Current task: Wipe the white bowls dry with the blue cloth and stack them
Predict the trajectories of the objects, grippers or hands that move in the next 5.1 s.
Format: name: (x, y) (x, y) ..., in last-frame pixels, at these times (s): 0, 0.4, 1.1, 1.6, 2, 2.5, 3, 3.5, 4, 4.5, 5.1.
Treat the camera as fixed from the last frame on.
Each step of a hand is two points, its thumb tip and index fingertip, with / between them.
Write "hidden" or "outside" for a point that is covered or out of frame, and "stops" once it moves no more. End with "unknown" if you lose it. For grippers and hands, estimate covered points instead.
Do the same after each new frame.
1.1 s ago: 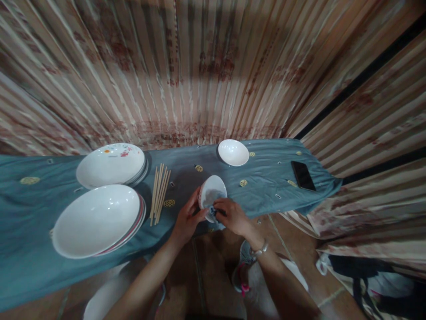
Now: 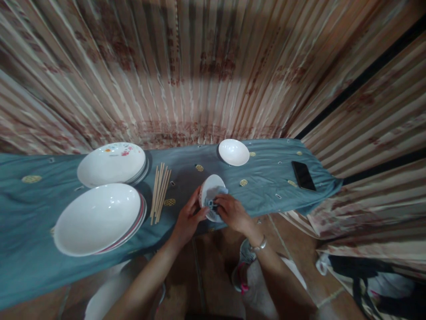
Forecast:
small white bowl with red flowers: (212, 196) (209, 191) (201, 189) (199, 187) (200, 187) (196, 191) (195, 192) (197, 189) (190, 192) (188, 192) (201, 189)
light blue cloth: (215, 204) (210, 217) (214, 201) (216, 193) (222, 182) (207, 180) (196, 181) (213, 183) (209, 189) (203, 200) (202, 190)
left hand: (208, 207)/(200, 187) (203, 201)/(194, 187) (193, 194)/(189, 187) (201, 202)/(204, 203) (193, 190)/(194, 193) (187, 192)/(193, 194) (189, 195)/(192, 195) (184, 195)/(186, 195) (176, 188)/(187, 181) (174, 187)/(182, 180) (189, 197)/(188, 193)
right hand: (218, 207)/(212, 208) (209, 221)/(207, 211) (222, 202)/(212, 194) (222, 193)/(215, 184) (225, 188)/(220, 173) (204, 193)/(205, 172) (194, 200)/(190, 180) (215, 180)/(211, 172) (209, 195)/(212, 181) (196, 218)/(204, 197) (195, 213)/(187, 198)

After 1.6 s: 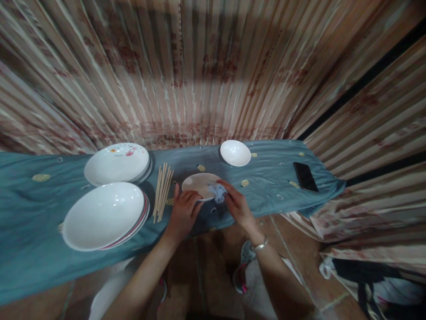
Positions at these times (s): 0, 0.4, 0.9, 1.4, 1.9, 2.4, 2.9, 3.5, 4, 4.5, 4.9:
small white bowl with red flowers: (201, 187) (202, 186) (198, 190) (197, 191) (199, 188) (192, 191) (190, 191) (203, 188) (205, 192) stops
light blue cloth: (218, 192) (223, 181) (209, 179) (198, 180) (215, 183) (211, 188) (205, 199) (204, 189) (215, 183) (214, 179) (221, 186)
left hand: (203, 201)/(206, 202) (195, 189)/(196, 192) (190, 190)/(196, 193) (191, 194)/(194, 194) (186, 194)/(188, 194) (179, 187)/(189, 180) (176, 186)/(185, 179) (191, 196)/(190, 192) (198, 193)/(200, 193) (200, 194)/(202, 194) (198, 192)/(199, 193)
right hand: (224, 193)/(217, 183) (226, 187)/(221, 173) (206, 192)/(207, 172) (197, 199)/(192, 179) (217, 180)/(213, 171) (211, 194)/(214, 181) (198, 217)/(206, 196) (197, 212)/(189, 196) (212, 197)/(212, 178) (214, 191)/(211, 174) (223, 184)/(220, 172)

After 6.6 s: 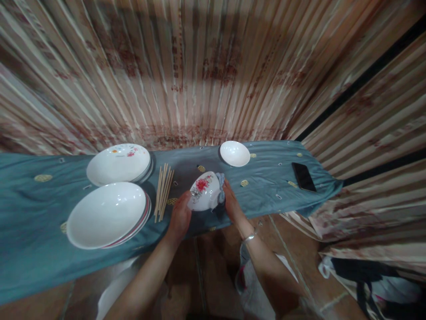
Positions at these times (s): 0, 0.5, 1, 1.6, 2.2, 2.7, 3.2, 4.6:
small white bowl with red flowers: (204, 191) (199, 192) (194, 191) (194, 187) (206, 190) (204, 196) (206, 192) (192, 189)
light blue cloth: (220, 189) (218, 192) (209, 198) (200, 202) (205, 184) (209, 179) (222, 188) (202, 206)
left hand: (191, 193)/(196, 194) (189, 190)/(195, 184) (182, 184)/(192, 180) (181, 186)/(190, 183) (190, 189)/(199, 189) (198, 191)/(203, 192) (198, 195)/(200, 194) (176, 184)/(188, 179)
right hand: (222, 183)/(219, 174) (221, 191)/(218, 181) (204, 211)/(215, 191) (195, 224)/(194, 203) (199, 206)/(192, 190) (211, 189)/(206, 175) (225, 181)/(219, 175) (195, 226)/(201, 203)

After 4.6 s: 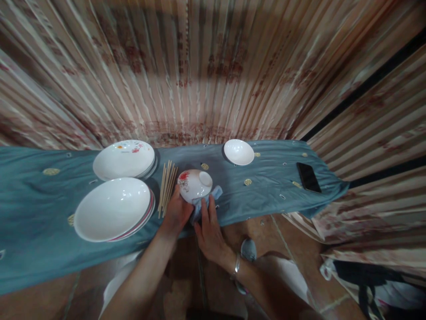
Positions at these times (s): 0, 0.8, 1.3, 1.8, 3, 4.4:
small white bowl with red flowers: (195, 186) (209, 182) (208, 194) (205, 189) (193, 187) hidden
light blue cloth: (205, 204) (202, 183) (214, 185) (222, 186) (207, 195) (213, 196)
left hand: (180, 181)/(192, 176) (187, 183)/(197, 184) (201, 190)/(206, 191) (191, 186)/(199, 183) (179, 182)/(193, 178) unknown
right hand: (198, 223)/(204, 200) (199, 206)/(188, 189) (219, 182)/(214, 168) (225, 181)/(218, 174) (215, 206)/(204, 193) (220, 194)/(217, 177)

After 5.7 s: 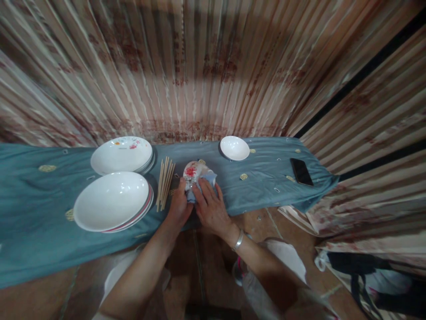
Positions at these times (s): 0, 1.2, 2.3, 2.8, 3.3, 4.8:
small white bowl with red flowers: (198, 176) (203, 176) (197, 180) (193, 178) (194, 176) (208, 186)
light blue cloth: (202, 185) (202, 181) hidden (202, 191) (197, 193) (221, 176)
left hand: (184, 177)/(193, 177) (191, 180)/(199, 181) (180, 175)/(195, 170) (178, 172)/(192, 167) (179, 174)/(191, 172) (198, 183)/(204, 187)
right hand: (198, 205)/(191, 186) (198, 196)/(194, 178) unknown

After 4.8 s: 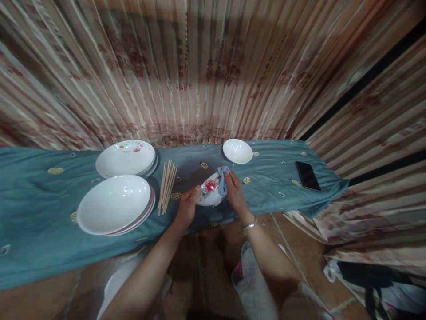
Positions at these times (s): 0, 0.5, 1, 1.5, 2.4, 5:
small white bowl with red flowers: (210, 189) (203, 184) (201, 184) (199, 182) (203, 179) (200, 182)
light blue cloth: (223, 180) (221, 182) (218, 185) (215, 189) (209, 195) (215, 190)
left hand: (200, 186)/(206, 191) (189, 180)/(197, 180) (185, 179)/(198, 175) (185, 177)/(198, 173) (191, 176)/(201, 178) (186, 177)/(198, 174)

